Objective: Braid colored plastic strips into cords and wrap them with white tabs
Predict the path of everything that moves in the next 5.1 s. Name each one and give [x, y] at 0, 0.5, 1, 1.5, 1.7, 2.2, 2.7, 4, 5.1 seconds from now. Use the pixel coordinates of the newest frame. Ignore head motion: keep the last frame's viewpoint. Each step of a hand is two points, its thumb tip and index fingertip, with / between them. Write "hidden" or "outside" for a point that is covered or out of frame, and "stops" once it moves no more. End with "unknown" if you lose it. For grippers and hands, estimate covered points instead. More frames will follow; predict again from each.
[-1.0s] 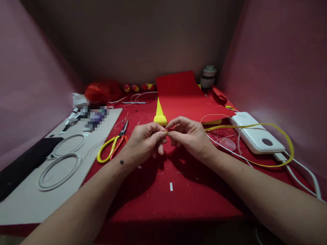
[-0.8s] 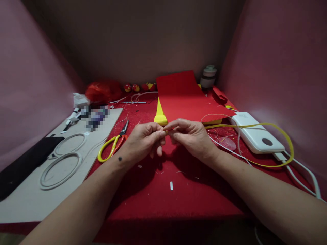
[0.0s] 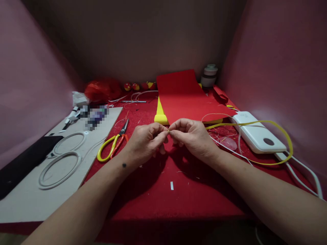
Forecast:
left hand: [169, 134]/[169, 138] [168, 134]/[166, 137] [167, 135]/[163, 141] [167, 138]/[162, 145] [168, 135]/[166, 136] [164, 134]/[167, 134] [167, 134]/[168, 132] [170, 134]/[174, 133] [169, 133]/[175, 120]
right hand: [169, 132]/[170, 131] [167, 132]/[169, 135] [168, 134]/[170, 136] [167, 137]/[168, 138] [167, 135]/[171, 137] [169, 133]/[174, 138] [170, 132]/[171, 133] [172, 134]/[173, 133] [176, 124]/[175, 126]

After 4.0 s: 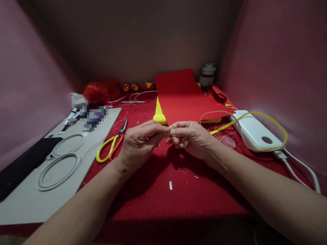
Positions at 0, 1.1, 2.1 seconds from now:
bunch of yellow and red plastic strips: [238, 119] [239, 121] [239, 129]
left hand: [168, 134]/[172, 133] [167, 133]/[173, 120] [167, 130]/[166, 134]
right hand: [170, 134]/[171, 133] [174, 124]/[173, 126] [167, 130]/[169, 132]

